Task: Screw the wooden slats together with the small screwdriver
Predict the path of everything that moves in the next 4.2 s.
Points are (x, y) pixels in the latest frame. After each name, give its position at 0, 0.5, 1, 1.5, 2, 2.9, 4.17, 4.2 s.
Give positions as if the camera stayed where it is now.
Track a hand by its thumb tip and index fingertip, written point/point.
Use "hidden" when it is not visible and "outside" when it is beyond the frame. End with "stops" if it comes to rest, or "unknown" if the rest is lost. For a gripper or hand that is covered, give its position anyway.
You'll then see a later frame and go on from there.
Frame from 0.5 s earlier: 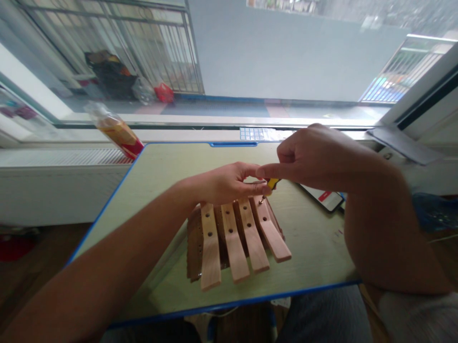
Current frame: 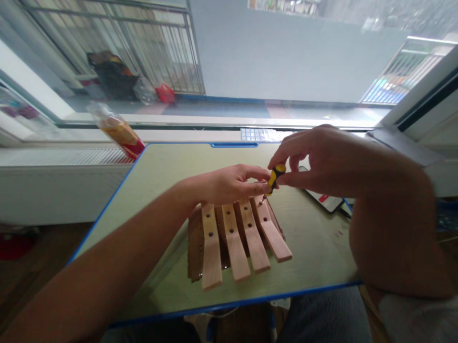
right hand: (284, 178)/(276, 179) (273, 173)/(296, 177) (271, 177)/(286, 176) (278, 178)/(286, 178) (267, 174)/(296, 178) (274, 176)/(291, 178) (273, 180)/(286, 179) (273, 180)/(286, 179)

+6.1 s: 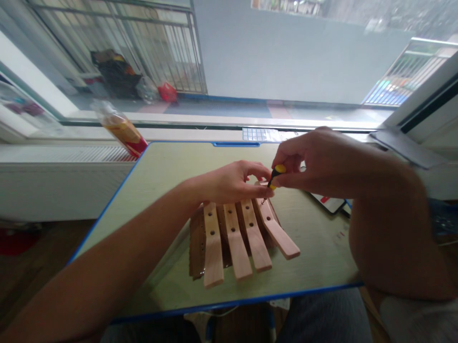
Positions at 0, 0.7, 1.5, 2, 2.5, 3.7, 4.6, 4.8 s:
right hand: (278, 181)/(285, 179) (270, 175)/(294, 176) (289, 177)/(280, 179) (278, 180)/(299, 179) (287, 183)/(276, 181) (276, 181)/(300, 179) (290, 182)/(282, 185) (285, 182)/(287, 182)

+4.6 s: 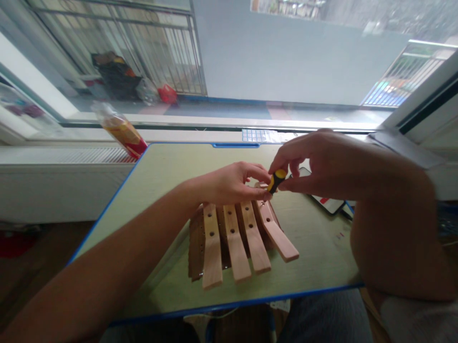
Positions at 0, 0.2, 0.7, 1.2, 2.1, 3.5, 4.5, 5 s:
small yellow and black screwdriver: (275, 183) (274, 183) (273, 186) (275, 184) (272, 186) (274, 187) (272, 190) (268, 192)
left hand: (273, 198)/(277, 198) (273, 198)/(275, 199) (272, 199)/(273, 198) (273, 198)/(276, 198) (274, 198)/(273, 199) (273, 199)/(274, 198) (269, 198)/(273, 195) (259, 200)/(270, 196)
right hand: (289, 183)/(281, 185) (284, 183)/(286, 183) (275, 181)/(293, 180) (279, 189)/(276, 181) (278, 184)/(292, 181) (275, 184)/(299, 183) (276, 186)/(296, 185) (262, 184)/(288, 185)

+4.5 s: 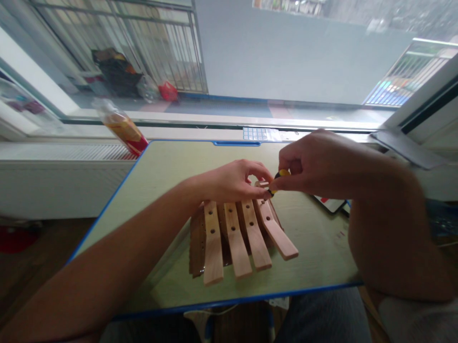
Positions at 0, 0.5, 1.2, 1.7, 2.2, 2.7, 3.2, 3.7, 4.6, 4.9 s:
small yellow and black screwdriver: (273, 188) (269, 190) (275, 190) (305, 209) (355, 240) (314, 205) (310, 198) (321, 198) (323, 206) (318, 203)
small metal screw: hidden hidden hidden (160, 224) hidden hidden hidden hidden (285, 220) (282, 219)
left hand: (271, 196)/(275, 193) (261, 198)/(272, 194) (258, 201)/(278, 190) (191, 192)/(194, 183) (194, 230)/(179, 223) unknown
right hand: (277, 184)/(298, 184) (264, 182)/(290, 183) (271, 197)/(274, 191) (296, 217)/(298, 203) (347, 254)/(341, 232) (321, 196)/(316, 200) (312, 192)/(313, 195) (323, 193)/(323, 196) (317, 204)/(321, 203) (311, 205)/(316, 204)

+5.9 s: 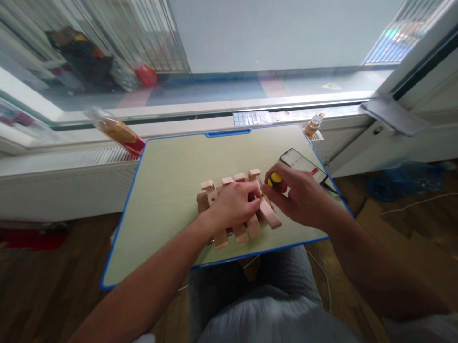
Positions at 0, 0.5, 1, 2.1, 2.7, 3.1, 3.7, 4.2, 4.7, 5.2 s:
left hand: (258, 200)/(259, 203) (260, 200)/(256, 205) (264, 198)/(264, 194) (267, 195)/(268, 193) (266, 198)/(265, 199) (266, 198)/(266, 200) (267, 197)/(268, 197) (269, 199)/(268, 198) (268, 195)/(266, 203) (271, 196)/(270, 200)
right hand: (265, 189)/(270, 189) (256, 188)/(273, 186) (255, 187)/(278, 184) (270, 189)/(269, 171) (269, 188)/(271, 172) (262, 187)/(272, 180) (262, 195)/(267, 181) (267, 190)/(266, 172) (264, 199)/(267, 175) (270, 189)/(265, 173)

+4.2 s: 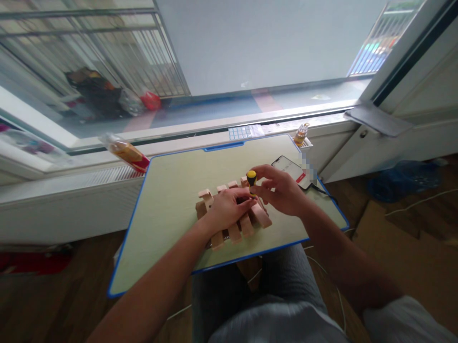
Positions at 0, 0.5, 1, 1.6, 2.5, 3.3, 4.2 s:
small yellow and black screwdriver: (252, 181) (250, 185) (255, 183) (260, 181) (259, 183) (261, 182) (264, 181)
left hand: (257, 200)/(257, 200) (255, 197)/(256, 204) (257, 197)/(259, 201) (256, 197)/(254, 198) (256, 198)/(257, 193) (265, 194)/(262, 189) (263, 197)/(260, 188)
right hand: (251, 190)/(250, 176) (248, 198)/(249, 178) (252, 189)/(248, 177) (248, 185)/(261, 176) (256, 185)/(254, 174) (250, 189)/(262, 180) (252, 186)/(262, 181)

